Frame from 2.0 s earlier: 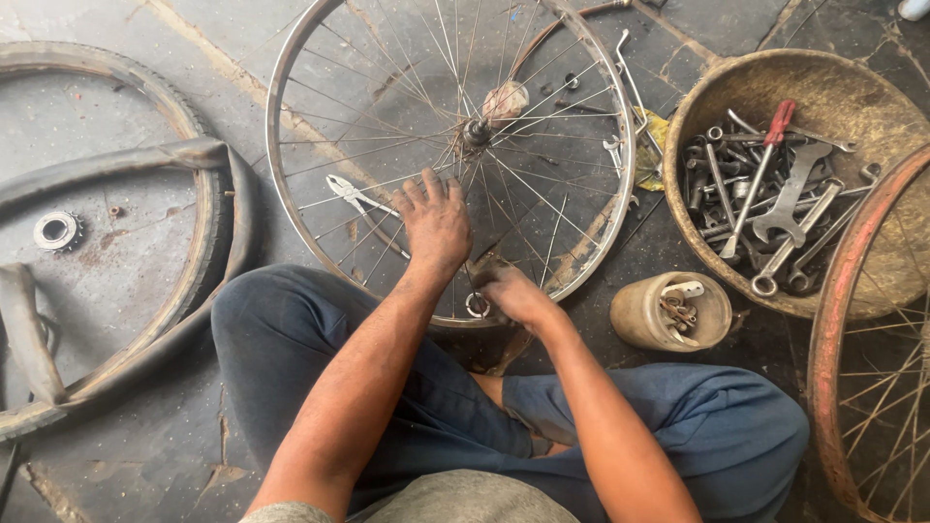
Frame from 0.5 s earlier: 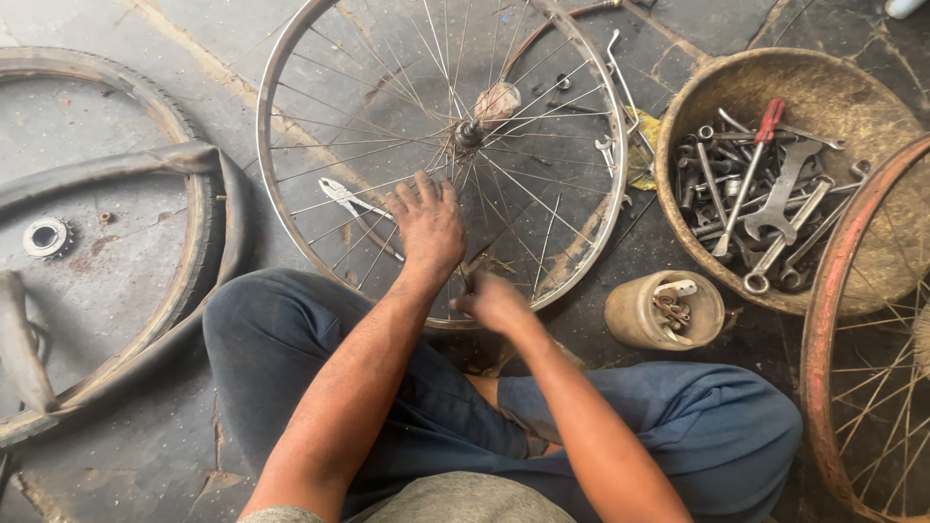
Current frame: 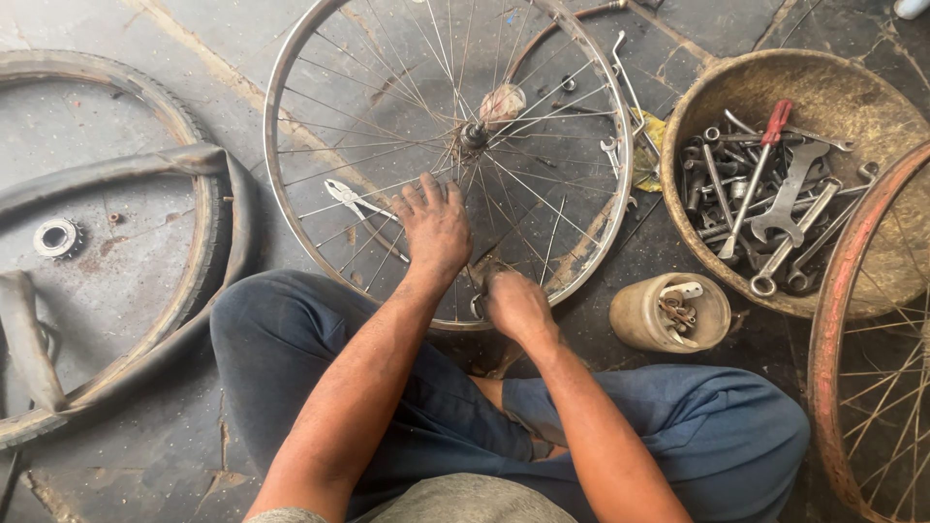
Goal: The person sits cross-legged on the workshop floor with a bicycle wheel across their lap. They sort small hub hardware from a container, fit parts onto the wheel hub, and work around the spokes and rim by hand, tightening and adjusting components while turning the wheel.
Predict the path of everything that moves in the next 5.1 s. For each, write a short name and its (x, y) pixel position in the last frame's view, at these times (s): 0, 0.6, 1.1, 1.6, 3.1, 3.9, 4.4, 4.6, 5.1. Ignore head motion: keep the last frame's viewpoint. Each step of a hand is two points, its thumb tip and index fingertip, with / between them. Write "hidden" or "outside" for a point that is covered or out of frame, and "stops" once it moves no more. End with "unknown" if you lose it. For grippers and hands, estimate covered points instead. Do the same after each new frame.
small dark metal part: (481, 280) (481, 279) (479, 278) (472, 280) (473, 281) (487, 282) (489, 270) (490, 267) (495, 267)
left hand: (453, 222)/(446, 181) (453, 222)/(447, 181) (452, 222)/(445, 179) (453, 223)/(446, 180) (459, 229)/(447, 180) (481, 235)/(463, 193) (483, 283)/(484, 277) (484, 282)/(480, 273) (492, 278)/(490, 262)
right hand: (493, 296)/(492, 286) (481, 302)/(487, 283) (489, 297)/(492, 292) (463, 303)/(472, 300) (467, 307)/(477, 297) (478, 301)/(486, 285) (483, 294)/(490, 262) (482, 303)/(495, 260) (493, 300)/(499, 263)

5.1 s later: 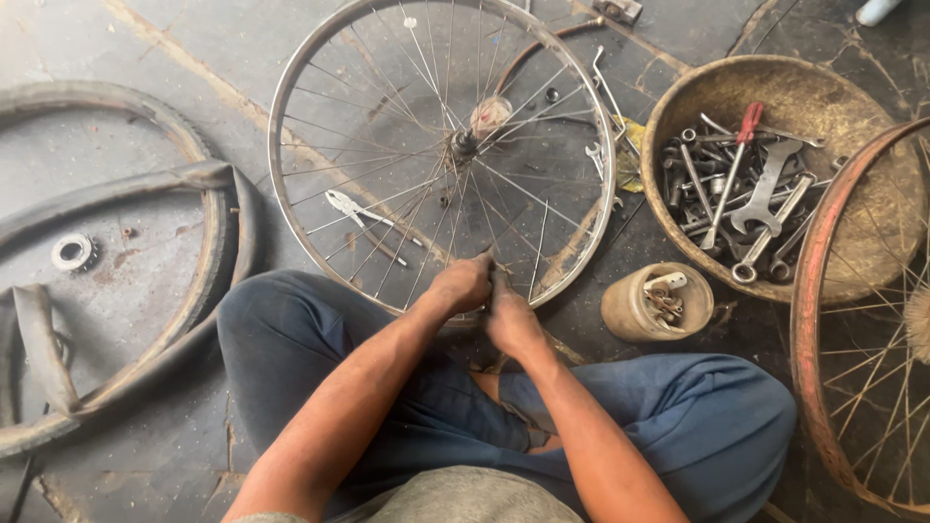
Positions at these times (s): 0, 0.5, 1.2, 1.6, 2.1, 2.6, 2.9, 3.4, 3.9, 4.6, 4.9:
right hand: (490, 303)/(494, 268) (486, 314)/(501, 271) (489, 301)/(495, 264) (485, 303)/(491, 273) (484, 315)/(498, 272) (488, 304)/(495, 262) (484, 300)/(489, 266) (478, 300)/(476, 273) (488, 311)/(490, 272) (480, 307)/(488, 276) (486, 299)/(478, 277)

